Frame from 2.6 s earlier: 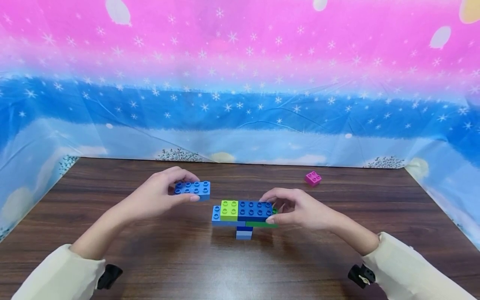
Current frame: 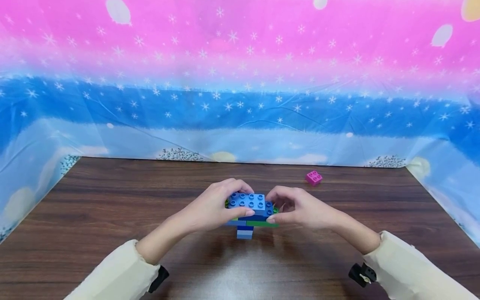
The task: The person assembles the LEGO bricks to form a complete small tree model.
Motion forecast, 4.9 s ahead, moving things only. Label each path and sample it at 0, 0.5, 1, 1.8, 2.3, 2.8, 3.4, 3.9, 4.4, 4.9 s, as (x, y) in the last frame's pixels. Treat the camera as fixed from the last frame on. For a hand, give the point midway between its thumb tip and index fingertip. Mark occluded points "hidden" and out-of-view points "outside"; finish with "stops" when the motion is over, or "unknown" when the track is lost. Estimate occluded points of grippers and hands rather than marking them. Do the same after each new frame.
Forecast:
right hand: (262, 209) (262, 209) (262, 209) (262, 209) (262, 209) (262, 209) (262, 208) (262, 207) (279, 191) (296, 180)

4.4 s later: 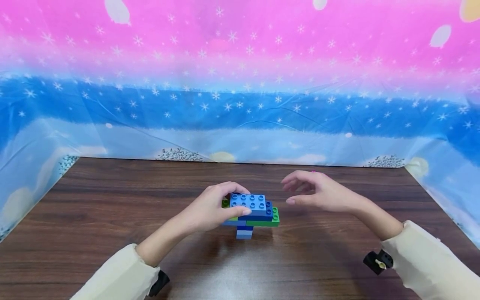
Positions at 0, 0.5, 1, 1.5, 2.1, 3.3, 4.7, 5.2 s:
pink 2x2 brick: (313, 178) (313, 178) (313, 178) (313, 178) (315, 183) (306, 188) (265, 193) (262, 196)
right hand: (278, 191) (295, 180) (305, 178) (305, 176) (306, 181) (297, 188) (260, 193) (257, 195)

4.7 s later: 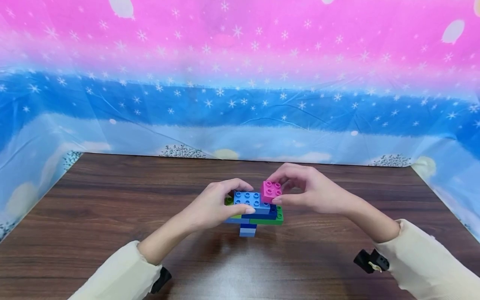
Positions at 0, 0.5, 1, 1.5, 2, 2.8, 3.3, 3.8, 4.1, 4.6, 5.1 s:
pink 2x2 brick: (271, 192) (268, 195) (266, 193) (260, 195) (255, 194) stops
left hand: (249, 198) (244, 199) (238, 200) stops
right hand: (264, 192) (261, 194) (259, 193) (253, 193) (249, 193) stops

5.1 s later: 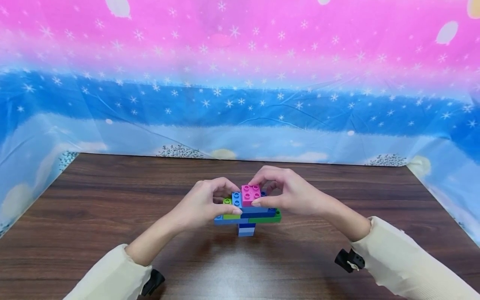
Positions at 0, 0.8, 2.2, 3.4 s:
right hand: (246, 194) (246, 194) (258, 199) unknown

